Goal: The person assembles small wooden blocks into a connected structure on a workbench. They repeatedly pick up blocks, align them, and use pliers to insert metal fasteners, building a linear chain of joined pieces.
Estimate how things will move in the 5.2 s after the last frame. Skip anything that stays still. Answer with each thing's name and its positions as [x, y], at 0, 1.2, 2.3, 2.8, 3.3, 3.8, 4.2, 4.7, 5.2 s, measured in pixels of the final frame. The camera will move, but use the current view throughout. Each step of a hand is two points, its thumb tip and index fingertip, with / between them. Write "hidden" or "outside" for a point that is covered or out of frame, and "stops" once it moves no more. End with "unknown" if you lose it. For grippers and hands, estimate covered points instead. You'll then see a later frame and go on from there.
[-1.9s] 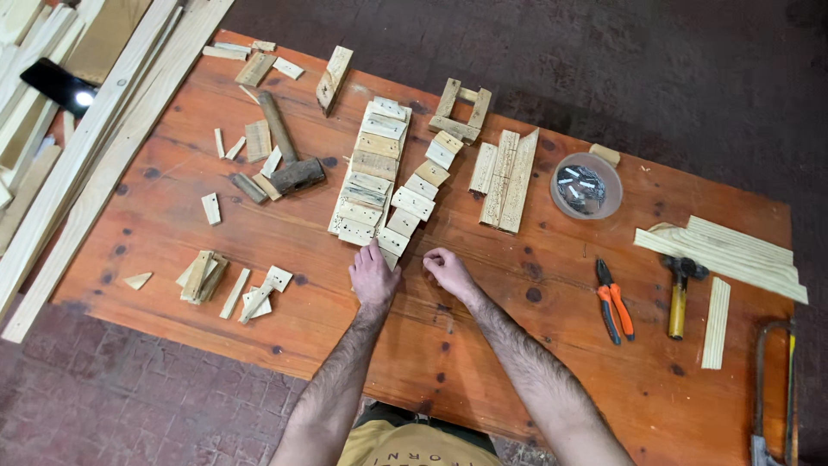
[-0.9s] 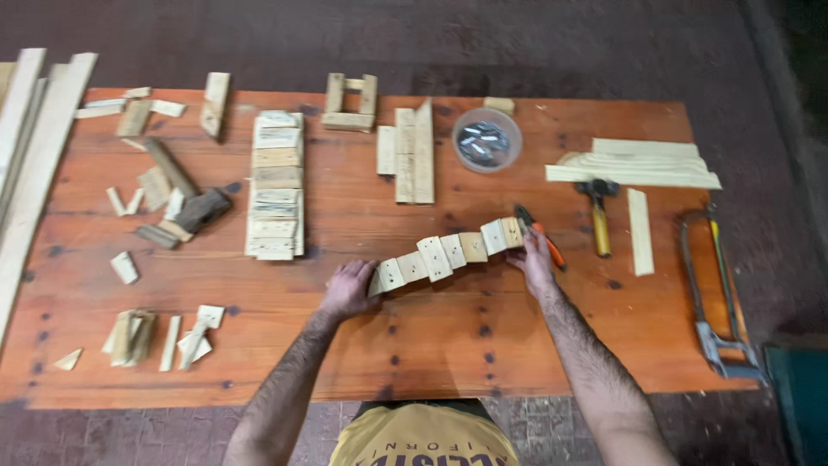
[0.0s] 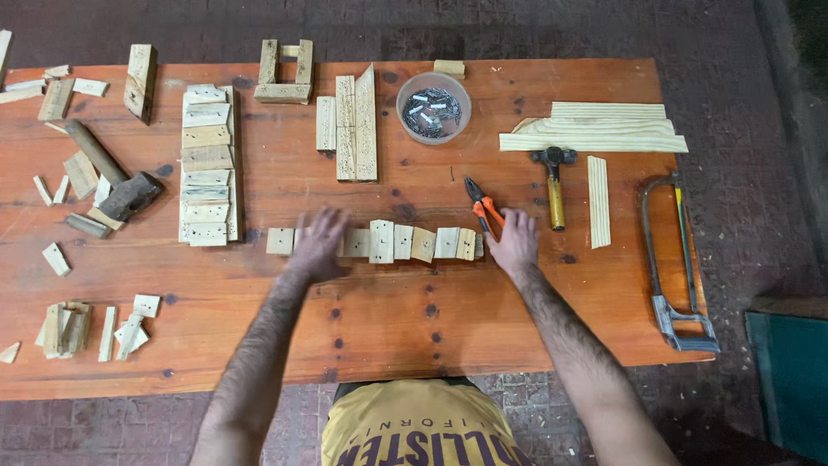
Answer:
orange-handled pliers: [484, 207] [485, 247] [483, 248] [481, 249] [477, 250] [475, 247] [485, 253] [480, 251] [472, 253]
left hand: [347, 277]/[351, 213] [452, 261]/[453, 231] [451, 259]/[447, 233] [461, 256]/[465, 224] [461, 259]/[462, 233] [459, 257]/[460, 234] [462, 250]/[462, 214] [457, 236]/[454, 208] [432, 209]/[432, 201]
right hand: [487, 236]/[503, 212] [505, 268]/[501, 240] [487, 252]/[486, 248] [494, 270]/[492, 247] [491, 275]/[486, 239] [495, 266]/[486, 235] [493, 279]/[491, 253] [485, 278]/[477, 252] [482, 282]/[481, 234]

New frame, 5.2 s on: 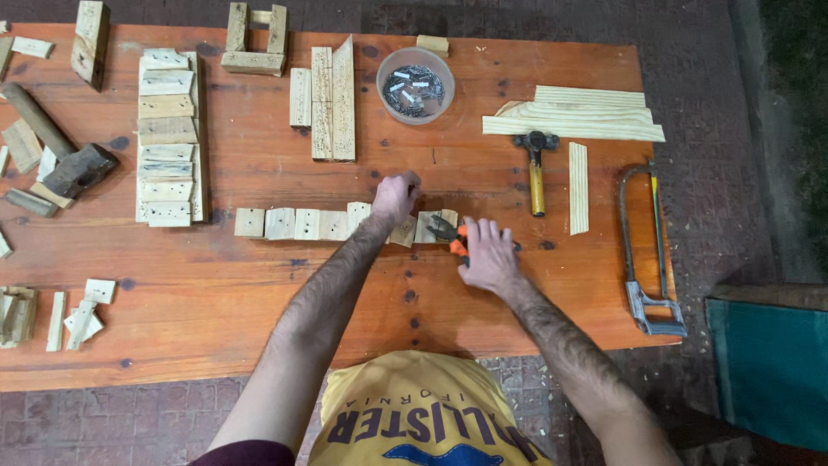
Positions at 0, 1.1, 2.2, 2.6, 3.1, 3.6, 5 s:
orange-handled pliers: [458, 238] [442, 238] [442, 236] [441, 237] [440, 235] [445, 234] [462, 242]
left hand: [417, 192]/[417, 184] [429, 248]/[426, 217] [430, 247]/[429, 218] [431, 247]/[430, 220] [429, 243]/[428, 217] [428, 244]/[428, 219] [433, 241]/[425, 200]
right hand: [467, 267]/[467, 218] [451, 262]/[453, 221] [451, 260]/[453, 227] [454, 261]/[453, 228] [459, 264]/[455, 225] [458, 262]/[458, 221] [470, 266]/[463, 255]

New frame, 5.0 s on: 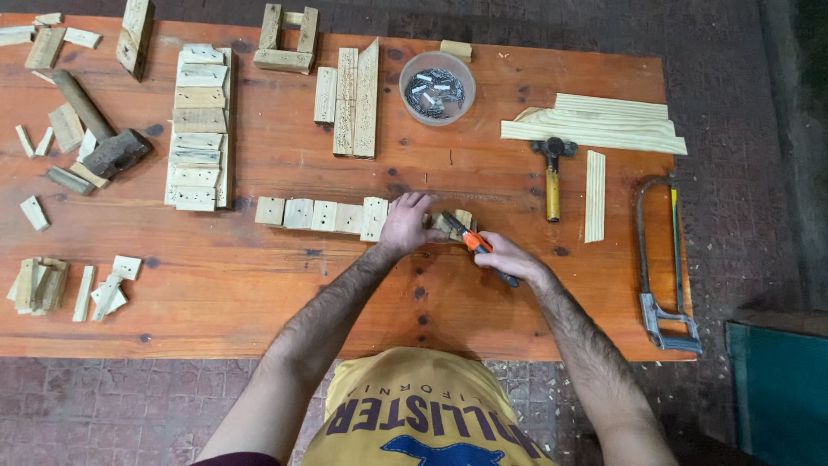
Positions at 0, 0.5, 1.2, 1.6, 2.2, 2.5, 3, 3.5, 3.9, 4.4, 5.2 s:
orange-handled pliers: [472, 241] [471, 234] [493, 233] [497, 231] [493, 237] [494, 238] [505, 241] [504, 242] [466, 234] [435, 231] [433, 231]
small whitish wooden slat: hidden hidden [442, 226] [442, 226] [453, 219] [468, 227] [465, 191] [460, 187] stops
left hand: [444, 239]/[438, 198] [447, 217]/[445, 211] [434, 180]/[436, 175] [438, 180]/[445, 174] [453, 236]/[458, 205] [464, 247]/[477, 208] [469, 211]/[476, 175] [463, 207]/[463, 178] [411, 217]/[419, 190] [410, 242]/[409, 207] [417, 241]/[414, 209]
right hand: [479, 264]/[473, 254] [472, 258]/[466, 233] [489, 252]/[492, 230] [494, 254]/[490, 240] [490, 258]/[488, 245] [489, 259]/[486, 247] [501, 261]/[498, 250] [501, 265]/[503, 238] [473, 265]/[474, 214] [449, 261]/[443, 204] [450, 252]/[444, 220]

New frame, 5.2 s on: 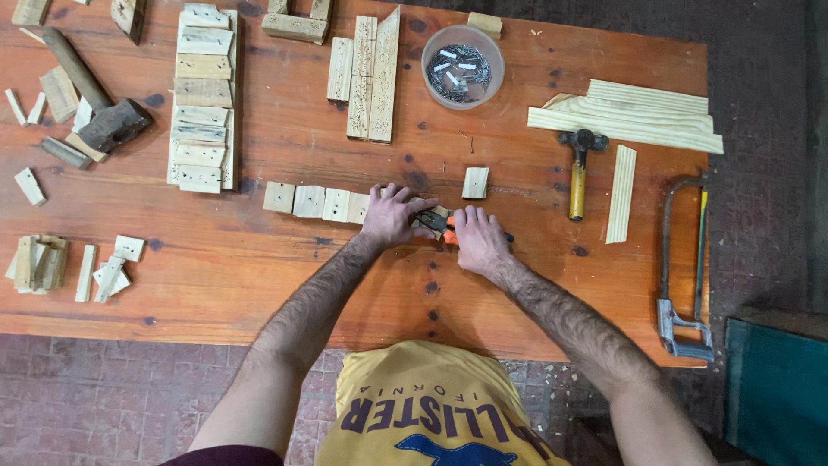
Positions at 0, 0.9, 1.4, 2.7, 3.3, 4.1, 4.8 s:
orange-handled pliers: [449, 228] [442, 221] [475, 235] [519, 237] [518, 239] [511, 233] [511, 230]
small tan wooden slat: [433, 220] [433, 220] [433, 220] [433, 220] [433, 220] [433, 220] [467, 191]
left hand: [433, 239]/[432, 204] [429, 237]/[428, 204] [438, 242]/[437, 200] [462, 180]/[465, 176] [430, 165]/[432, 159] [429, 222]/[432, 186] [465, 216]/[466, 180]
right hand: [466, 251]/[462, 217] [463, 243]/[459, 210] [478, 261]/[468, 236] [513, 256]/[516, 239] [513, 260]/[515, 241] [504, 252]/[520, 232] [503, 252]/[524, 227]

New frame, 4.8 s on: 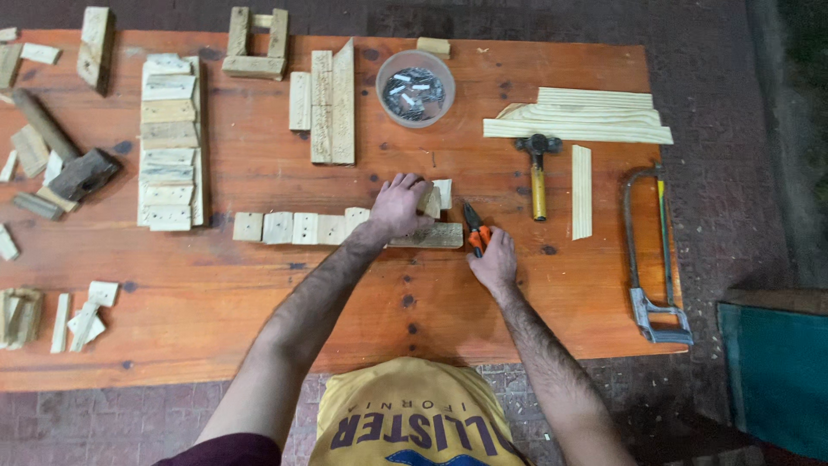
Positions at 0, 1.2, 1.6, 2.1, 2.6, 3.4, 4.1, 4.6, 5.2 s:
orange-handled pliers: [477, 234] [479, 234] [479, 235] [477, 234] [478, 235] [481, 221] [479, 209] [484, 214] [484, 214]
left hand: [429, 224]/[426, 190] [406, 184]/[402, 178] [406, 183]/[404, 181] [407, 176]/[404, 173] [411, 184]/[412, 182] [419, 152]/[428, 140] [418, 158]/[421, 148] [408, 105]/[411, 93] [385, 165]/[387, 158]
right hand: [472, 256]/[490, 229] [467, 249]/[492, 227] [466, 249]/[491, 228] [465, 248]/[491, 227] [465, 249]/[492, 226] [467, 233]/[493, 212] [465, 214]/[492, 190] [457, 177]/[467, 159] [434, 180]/[435, 168]

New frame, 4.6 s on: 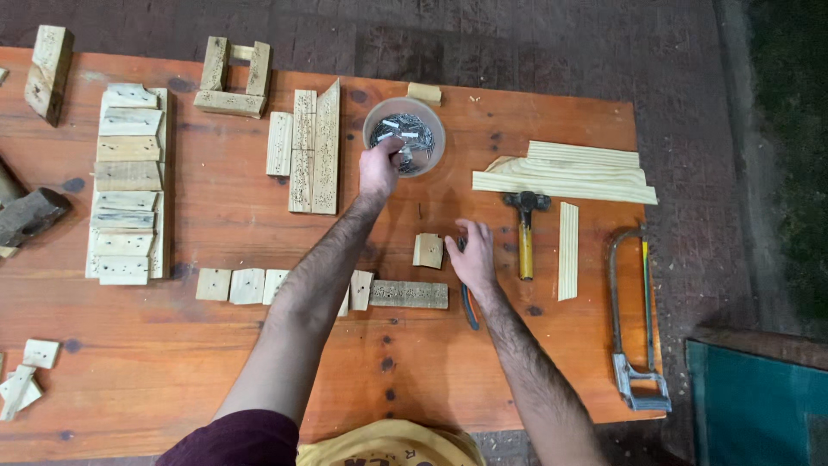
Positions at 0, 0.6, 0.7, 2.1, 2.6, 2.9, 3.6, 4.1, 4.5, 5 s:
wooden beam topped with small slats: [322, 290] [322, 290] [322, 290] [374, 336] stops
orange-handled pliers: [464, 265] [464, 265] [464, 265] [464, 265] [471, 278] [477, 289] [422, 341] [416, 341] [412, 351] [441, 337]
left hand: [398, 157]/[402, 145] [371, 229]/[374, 221] [354, 257]/[354, 243] [384, 375]/[384, 316] [386, 377]/[385, 313] [386, 376]/[386, 313] [399, 371]/[398, 327] [398, 362]/[402, 323] stops
right hand: [447, 240]/[458, 222] [423, 245]/[424, 233] [408, 256]/[407, 248] [408, 360]/[417, 315] [468, 301]/[486, 277] [477, 306]/[486, 292] [439, 364]/[425, 326] [437, 364]/[425, 329] [434, 373]/[422, 342] [454, 364]/[449, 328]

